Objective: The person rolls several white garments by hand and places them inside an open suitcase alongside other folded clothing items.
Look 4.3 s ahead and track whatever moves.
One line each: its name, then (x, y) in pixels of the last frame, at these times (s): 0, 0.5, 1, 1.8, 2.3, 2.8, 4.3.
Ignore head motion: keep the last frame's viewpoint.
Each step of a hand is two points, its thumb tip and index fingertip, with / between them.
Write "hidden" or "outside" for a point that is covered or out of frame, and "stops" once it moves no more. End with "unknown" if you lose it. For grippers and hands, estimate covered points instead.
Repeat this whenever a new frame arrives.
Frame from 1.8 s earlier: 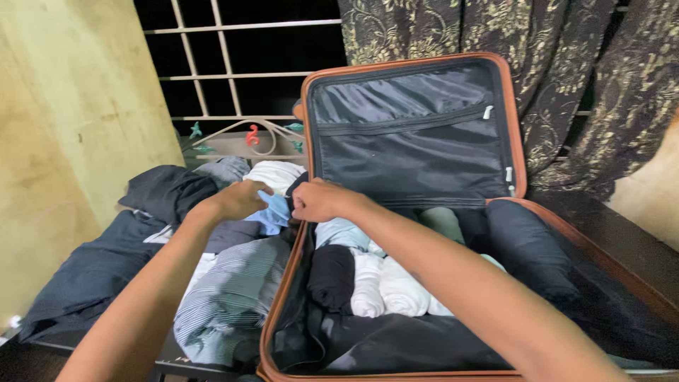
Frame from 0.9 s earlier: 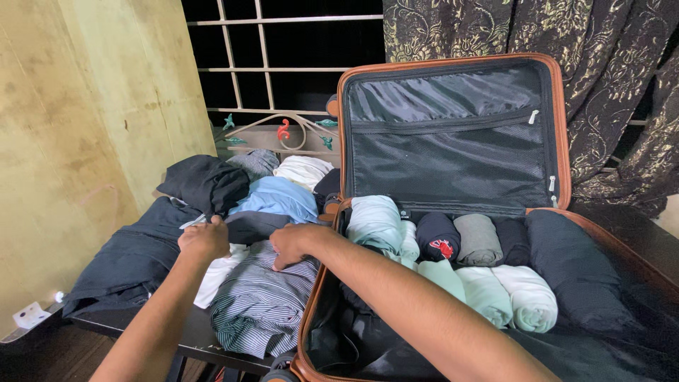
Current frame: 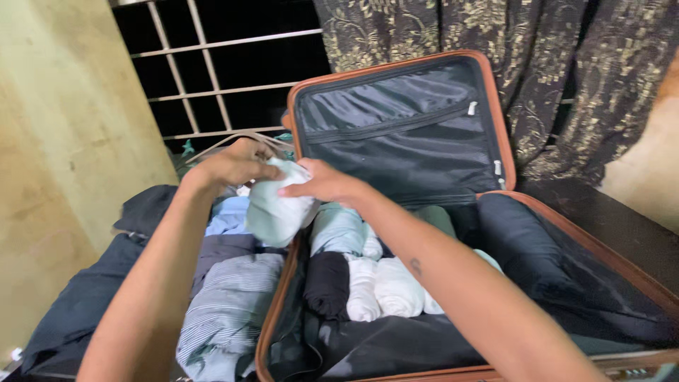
white tank top: (280, 204) (402, 191) (397, 216) (393, 197) stops
left hand: (277, 178)/(273, 171) (394, 167)/(392, 166) (389, 192)/(388, 200) (361, 177)/(373, 181) (358, 177)/(374, 190) (354, 193)/(342, 206) (383, 193)/(364, 188)
right hand: (280, 194)/(289, 173) (398, 170)/(397, 168) (403, 196)/(422, 187) (401, 185)/(392, 193) (394, 187)/(388, 194) (413, 186)/(425, 175) (390, 176)/(376, 194)

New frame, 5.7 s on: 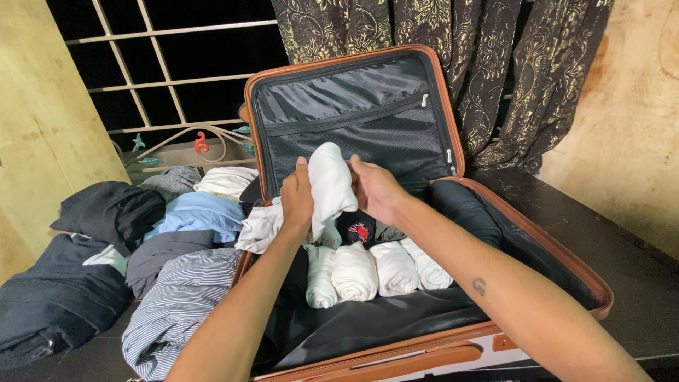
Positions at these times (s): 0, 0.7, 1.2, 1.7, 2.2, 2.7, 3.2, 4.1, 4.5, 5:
white tank top: (327, 191) (334, 196) (334, 199) (335, 207) (335, 208) (333, 204) (332, 212) (338, 172) (339, 151) (344, 118)
left hand: (303, 160)/(312, 189) (316, 168)/(308, 181) (305, 181)/(290, 192) (366, 215)/(358, 179) (333, 195)/(341, 183) (322, 176)/(318, 164) (347, 185)/(337, 179) (280, 152)/(284, 147) (269, 124)/(275, 117) (246, 27)/(252, 14)
right hand: (349, 162)/(335, 167) (346, 183)/(337, 185) (370, 167)/(372, 169) (356, 167)/(357, 172) (356, 174)/(351, 164) (361, 171)/(361, 166) (350, 173)/(349, 165) (405, 138)/(402, 133) (422, 112)/(417, 103) outside/(425, 0)

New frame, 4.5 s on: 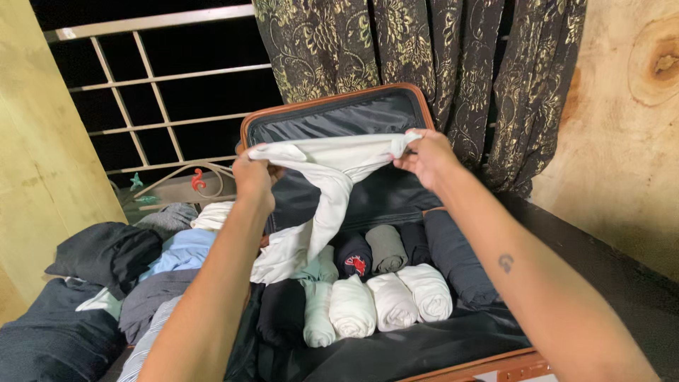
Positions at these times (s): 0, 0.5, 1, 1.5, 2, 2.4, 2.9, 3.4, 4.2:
white tank top: (332, 178) (336, 147) (349, 215) (351, 260) (353, 261) (350, 253) (347, 240) (338, 233) (346, 264)
left hand: (265, 154)/(270, 147) (243, 68)/(249, 56) (243, 107)/(265, 116) (255, 206)/(265, 204) (286, 240)/(294, 236) (262, 211)/(259, 211) (237, 209)/(239, 199) (213, 186)/(220, 180) (235, 222)/(242, 218)
right hand: (410, 139)/(405, 132) (419, 37)/(406, 42) (399, 101)/(397, 93) (412, 194)/(403, 187) (438, 218)/(419, 209) (437, 204)/(434, 200) (446, 174)/(441, 170) (450, 155)/(439, 155) (435, 207)/(428, 200)

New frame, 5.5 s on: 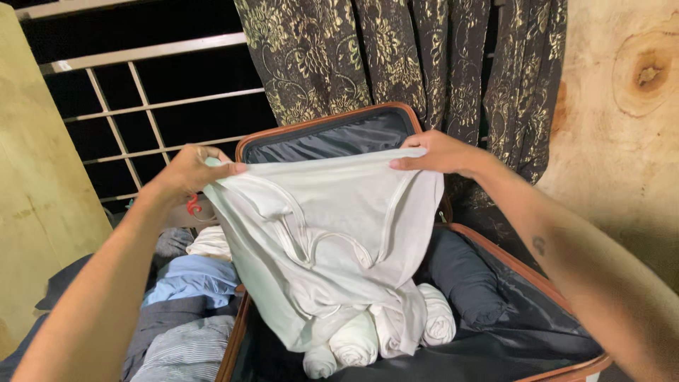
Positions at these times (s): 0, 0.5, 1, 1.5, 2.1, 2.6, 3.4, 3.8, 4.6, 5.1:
white tank top: (337, 242) (333, 209) (334, 216) (330, 203) (369, 228) (366, 223) (344, 228) (340, 222) (312, 178) (316, 207)
left hand: (244, 168)/(234, 172) (225, 108)/(225, 94) (244, 101)/(248, 109) (246, 97)/(255, 106) (353, 160)/(320, 158) (342, 186)/(333, 181) (279, 182)/(282, 189) (276, 174)/(282, 162) (242, 64)/(257, 74) (279, 85)/(265, 92)
right hand: (396, 162)/(402, 160) (408, 100)/(403, 88) (381, 88)/(379, 95) (360, 85)/(359, 95) (357, 137)/(357, 134) (370, 128)/(372, 127) (368, 141)/(368, 138) (366, 135)/(364, 134) (364, 56)/(354, 66) (337, 86)/(340, 90)

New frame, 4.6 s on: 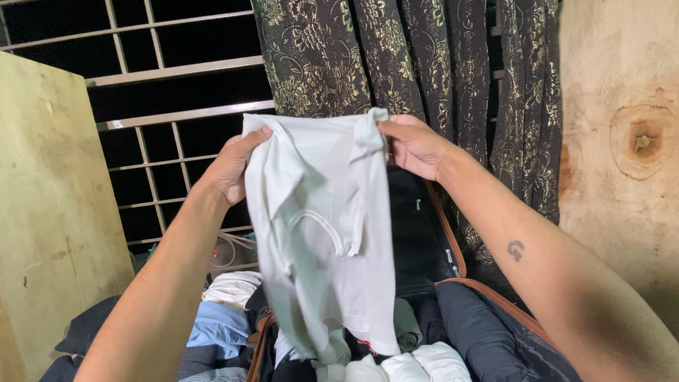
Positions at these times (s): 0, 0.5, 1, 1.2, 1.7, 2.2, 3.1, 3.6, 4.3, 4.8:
white tank top: (324, 228) (326, 255) (349, 242) (364, 226) (351, 262) (346, 283) (346, 306) (358, 289) (344, 271) (341, 294)
left hand: (270, 131)/(281, 137) (298, 145)/(286, 151) (334, 119)/(332, 138) (334, 126)/(336, 130) (337, 175)/(347, 191) (333, 215)/(345, 227) (340, 248)/(336, 271) (347, 278)/(352, 282) (299, 257)/(304, 271) (336, 255)/(339, 257)
right hand: (373, 126)/(364, 133) (349, 148)/(351, 151) (340, 113)/(337, 135) (340, 114)/(343, 118) (344, 171)/(351, 182) (359, 224)/(348, 233) (342, 263)/(343, 279) (386, 228)/(375, 234) (408, 225)/(399, 228) (354, 263)/(349, 270)

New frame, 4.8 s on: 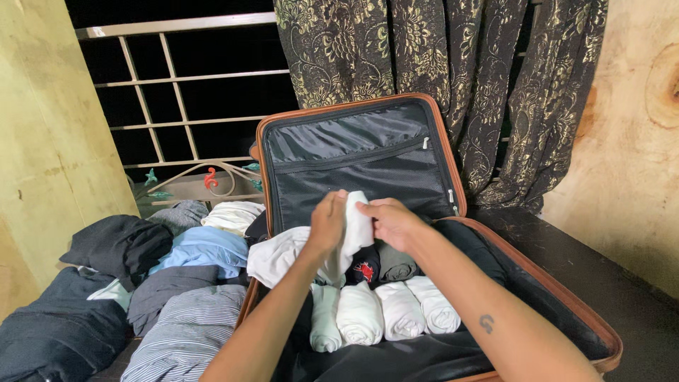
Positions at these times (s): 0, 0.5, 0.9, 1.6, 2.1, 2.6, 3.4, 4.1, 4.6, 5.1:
white tank top: (345, 233) (341, 229) (338, 232) (334, 229) (336, 229) (326, 222) (338, 234) stops
left hand: (342, 194)/(344, 196) (330, 185)/(332, 201) (334, 187)/(332, 204) (321, 185)/(325, 210) (321, 182)/(340, 199) (313, 186)/(300, 203) (331, 185)/(331, 195) (327, 183)/(329, 194) (327, 181)/(327, 196) (339, 179)/(344, 190)
right hand: (360, 204)/(354, 210) (350, 201)/(337, 208) (348, 202)/(335, 212) (342, 205)/(337, 215) (341, 199)/(335, 207) (359, 190)/(346, 195) (345, 206)/(332, 210) (341, 209)/(327, 206) (333, 223)/(331, 221) (345, 211)/(332, 210)

